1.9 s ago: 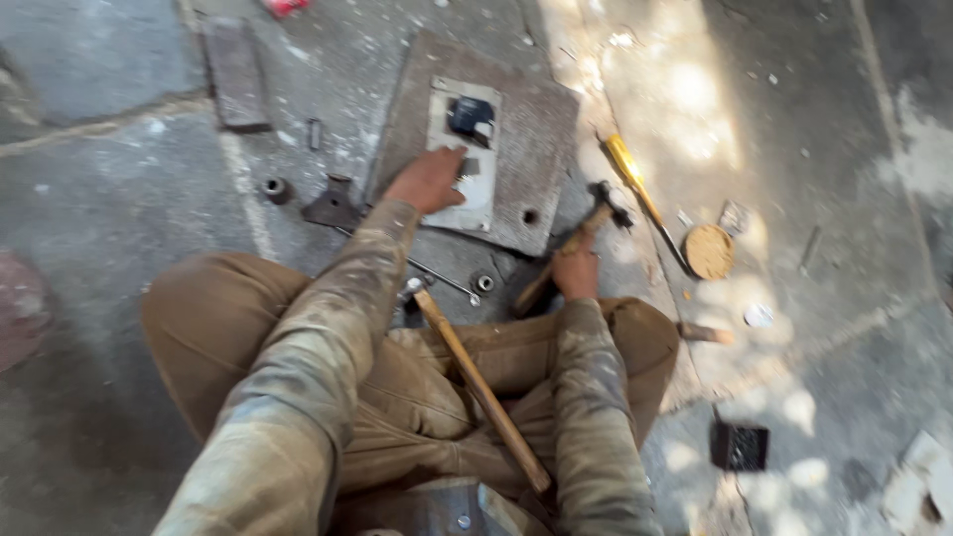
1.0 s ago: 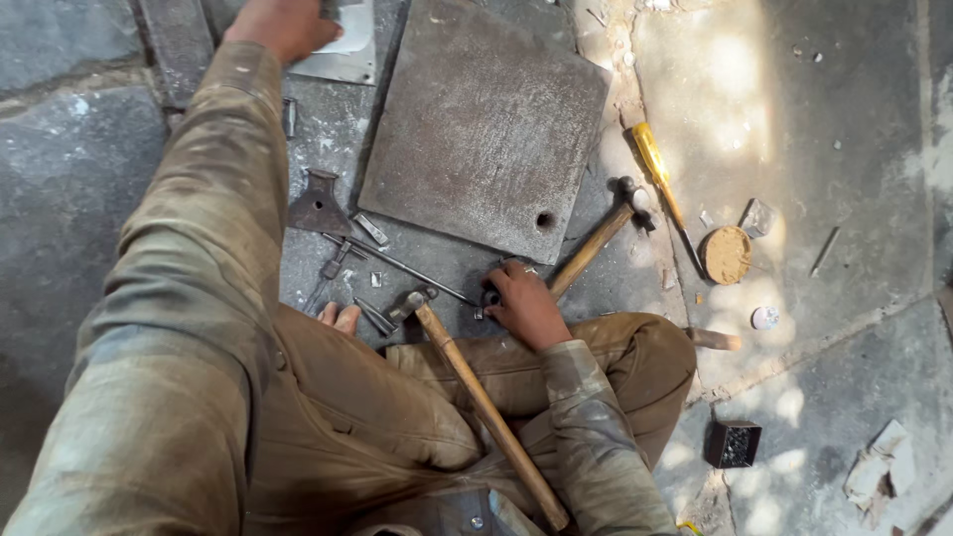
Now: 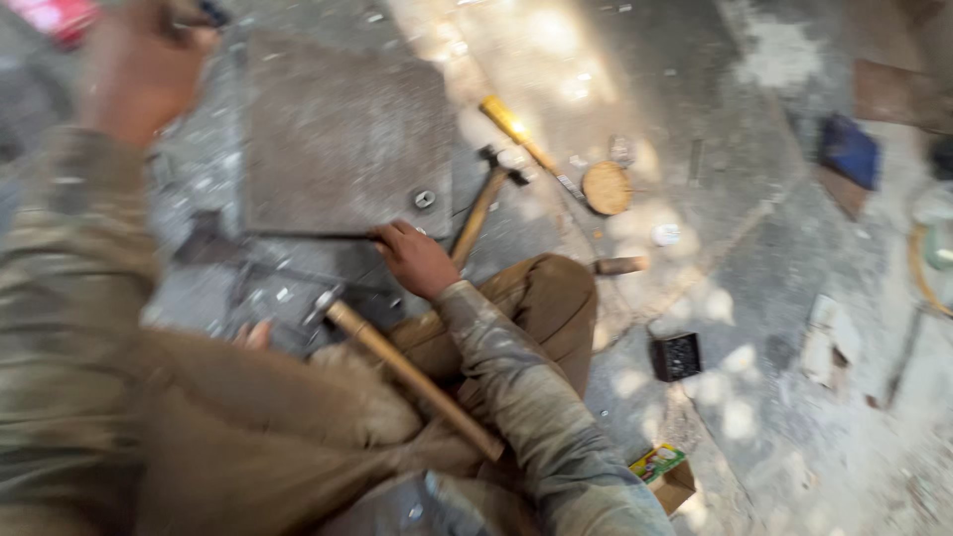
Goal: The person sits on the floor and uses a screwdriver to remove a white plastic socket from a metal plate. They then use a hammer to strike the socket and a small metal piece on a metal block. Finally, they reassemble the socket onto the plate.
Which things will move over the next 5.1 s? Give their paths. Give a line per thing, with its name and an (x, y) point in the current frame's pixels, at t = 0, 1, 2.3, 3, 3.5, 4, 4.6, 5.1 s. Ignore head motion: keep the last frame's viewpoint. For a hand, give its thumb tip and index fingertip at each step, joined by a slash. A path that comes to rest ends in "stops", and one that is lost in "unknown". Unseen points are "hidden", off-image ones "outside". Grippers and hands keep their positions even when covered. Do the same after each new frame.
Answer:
metal lock plate with black box: (181, 52) (145, 58) stops
small flat metal strip: (231, 132) (369, 271) (472, 175) (481, 172) (596, 168) (683, 164) (691, 166) hidden
long steel rod: (320, 280) (320, 280) (331, 212) (376, 158) (285, 144) (171, 175) stops
thin steel punch: (694, 161) (694, 161) (694, 161) (694, 161) (694, 161) (714, 154) (594, 174) (443, 199)
left hand: (191, 46)/(189, 34) (362, 265)/(355, 246) (292, 230)/(276, 236) (401, 203)/(375, 201) (300, 194)/(287, 199) (339, 198)/(330, 174) (421, 210)/(410, 175) (459, 179)/(471, 189)
right hand: (380, 251)/(376, 238) (403, 322)/(403, 292) (478, 190)/(479, 184) (490, 184)/(490, 177) (705, 143)/(740, 146) (700, 155)/(707, 149) (688, 160)/(698, 172) (468, 242)/(466, 214)

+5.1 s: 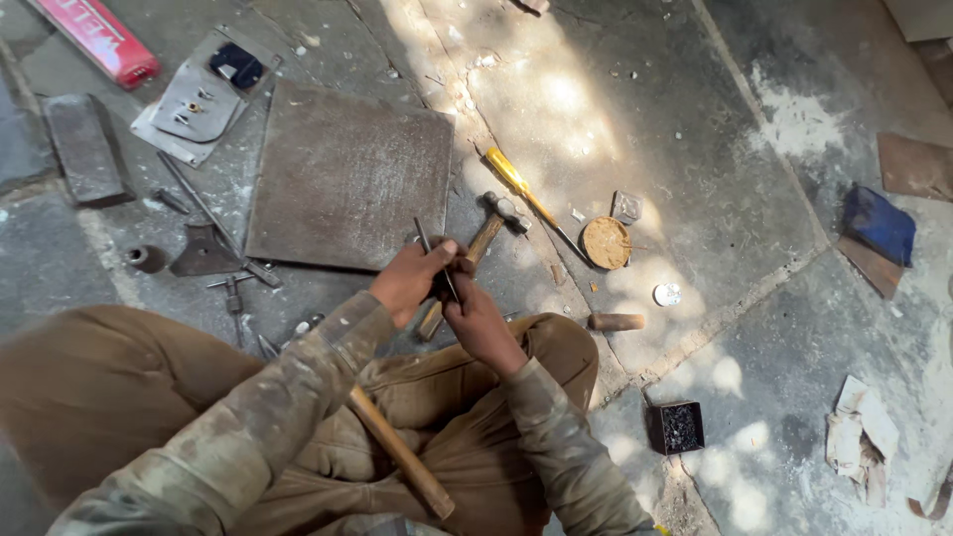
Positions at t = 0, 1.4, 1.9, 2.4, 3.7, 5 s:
small flat metal strip: hidden (418, 223) (418, 229) (407, 221) (410, 225) (389, 229)
ball-peen hammer with dark handle: (479, 247) (479, 247) (479, 247) (469, 264) (490, 260) (462, 311)
thin steel punch: (433, 255) (382, 208) (388, 212) (404, 227) (395, 232) (280, 146)
left hand: (446, 238)/(460, 247) (390, 207)/(394, 207) (404, 219)/(405, 217) (423, 237)/(425, 230) (422, 239)/(427, 236) (337, 158)/(343, 161)
right hand: (455, 296)/(456, 269) (421, 236)/(430, 233) (429, 237)/(438, 235) (461, 268)/(481, 253) (469, 337)/(481, 308) (451, 344)/(485, 297)

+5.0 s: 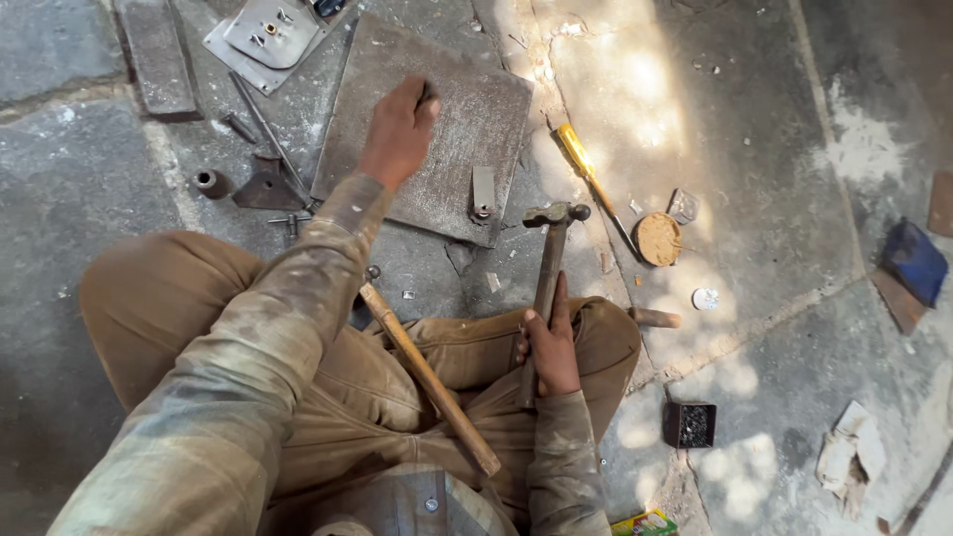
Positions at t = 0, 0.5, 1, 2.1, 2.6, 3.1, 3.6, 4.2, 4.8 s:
small flat metal strip: (482, 191) (465, 165) (377, 122) (377, 122) hidden hidden hidden hidden hidden
ball-peen hammer with dark handle: (546, 286) (535, 297) (539, 300) (518, 291) (471, 232) (616, 131) (413, 148) (445, 186) (429, 142)
thin steel punch: (427, 92) hidden hidden (363, 256) stops
short thick steel punch: (240, 128) (240, 128) (240, 128) (365, 93) (375, 97) (371, 97) (360, 103) (352, 242) (352, 242)
left hand: (447, 107)/(448, 110) (467, 172)/(468, 166) (401, 178)/(397, 173) (387, 96)/(381, 83) (398, 105)/(395, 96) (398, 111)/(396, 100) (400, 117)/(398, 104) (389, 146)/(390, 146) (377, 126)/(384, 121)
right hand: (528, 315)/(562, 274) (521, 318)/(549, 279) (531, 316)/(555, 279) (509, 316)/(541, 272) (471, 282)/(502, 222) (496, 175)/(558, 116) (434, 192)/(457, 137) (452, 232)/(477, 179) (440, 198)/(457, 149)

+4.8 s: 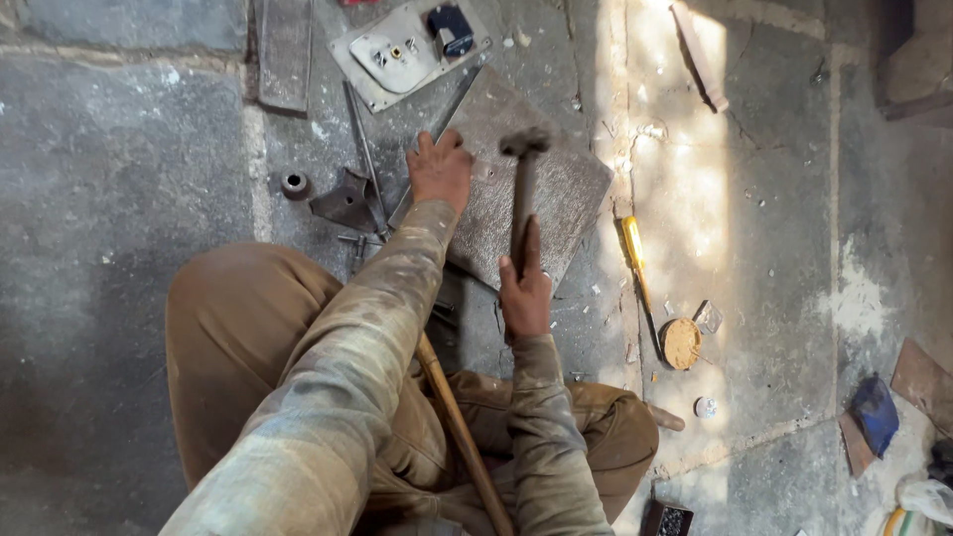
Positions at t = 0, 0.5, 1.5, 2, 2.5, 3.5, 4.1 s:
ball-peen hammer with dark handle: (521, 216) (505, 227) (603, 358) (600, 310) (580, 301) (574, 308) (591, 295)
left hand: (459, 174)/(466, 171) (458, 170)/(466, 168) (520, 291)/(538, 264) (523, 292)/(530, 271) (531, 289)/(535, 271) (529, 288)/(532, 269) (505, 262)/(508, 245)
right hand: (503, 264)/(535, 225) (498, 261)/(526, 216) (608, 411)/(623, 384) (625, 348)/(639, 310) (601, 337)/(606, 300) (596, 337)/(598, 301) (603, 332)/(618, 296)

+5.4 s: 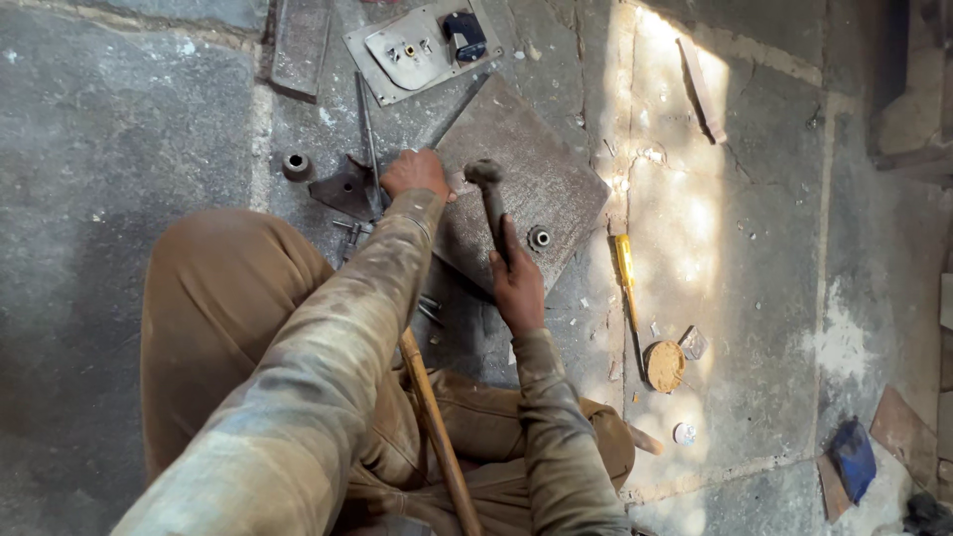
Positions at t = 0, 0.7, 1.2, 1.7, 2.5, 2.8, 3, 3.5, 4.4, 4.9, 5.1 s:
metal lock plate with black box: (423, 49) (423, 49) (433, 52) (409, 48) (533, 262) (527, 251) stops
small flat metal strip: hidden hidden hidden (403, 57) (514, 252) (517, 261) (526, 256) (523, 256) (494, 191) stops
ball-peen hammer with dark handle: (496, 226) (512, 399) (486, 455) stops
round steel socket die: (539, 237) (539, 237) (539, 237) (546, 300) (544, 357) (542, 347) (539, 341) (532, 344) (547, 378) stops
left hand: (443, 189)/(427, 184) (436, 106)/(418, 86) (384, 75)/(419, 46) (382, 84)/(391, 46) (509, 265)/(510, 227) (507, 248)/(509, 239) (515, 249)/(514, 242) (513, 246)/(513, 240) (476, 196)/(475, 181) stops
right hand: (494, 255)/(512, 215) (512, 400)/(523, 364) (536, 290)/(550, 256) (539, 312)/(551, 288) (549, 370)/(565, 345) (543, 360)/(555, 333) (542, 359)/(553, 331) (537, 357)/(547, 330) (669, 398)/(673, 368) (664, 386)/(673, 361) (672, 389)/(678, 365)

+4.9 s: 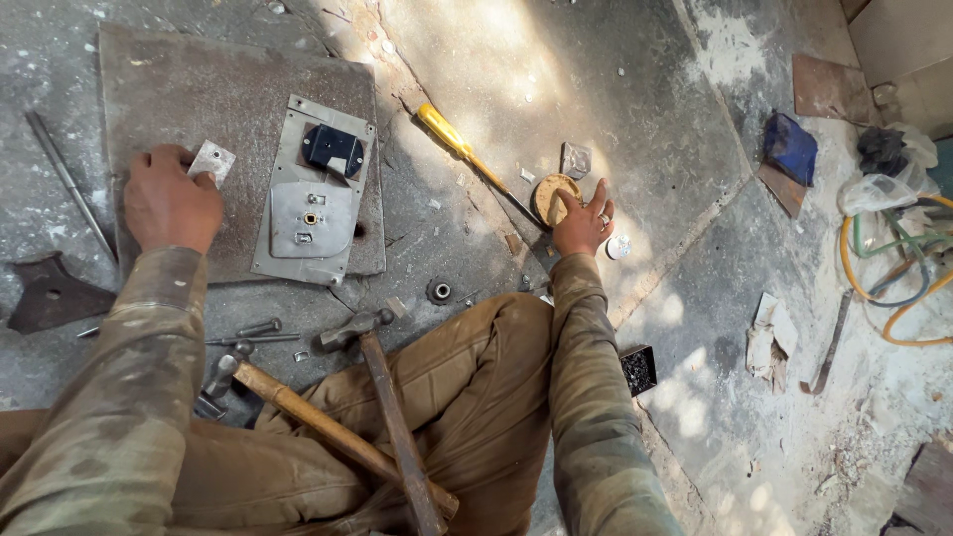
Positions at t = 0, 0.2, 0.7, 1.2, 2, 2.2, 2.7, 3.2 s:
small flat metal strip: (211, 162) (218, 161) (218, 167) (217, 164) (220, 167) (220, 169) (201, 133) (107, 207)
left hand: (205, 177)/(185, 160) (212, 176)/(191, 159) (213, 183)/(193, 166) (212, 189)/(188, 162) (216, 194)/(190, 164) (214, 193)/(192, 167) (208, 151)/(192, 137) (120, 185)/(81, 113)
right hand: (565, 220)/(560, 191) (570, 219)/(565, 193) (389, 261)/(343, 236) (366, 264)/(316, 240) (364, 267)/(313, 245) (369, 250)/(335, 234) (485, 336)/(495, 301) (346, 297)/(337, 254)

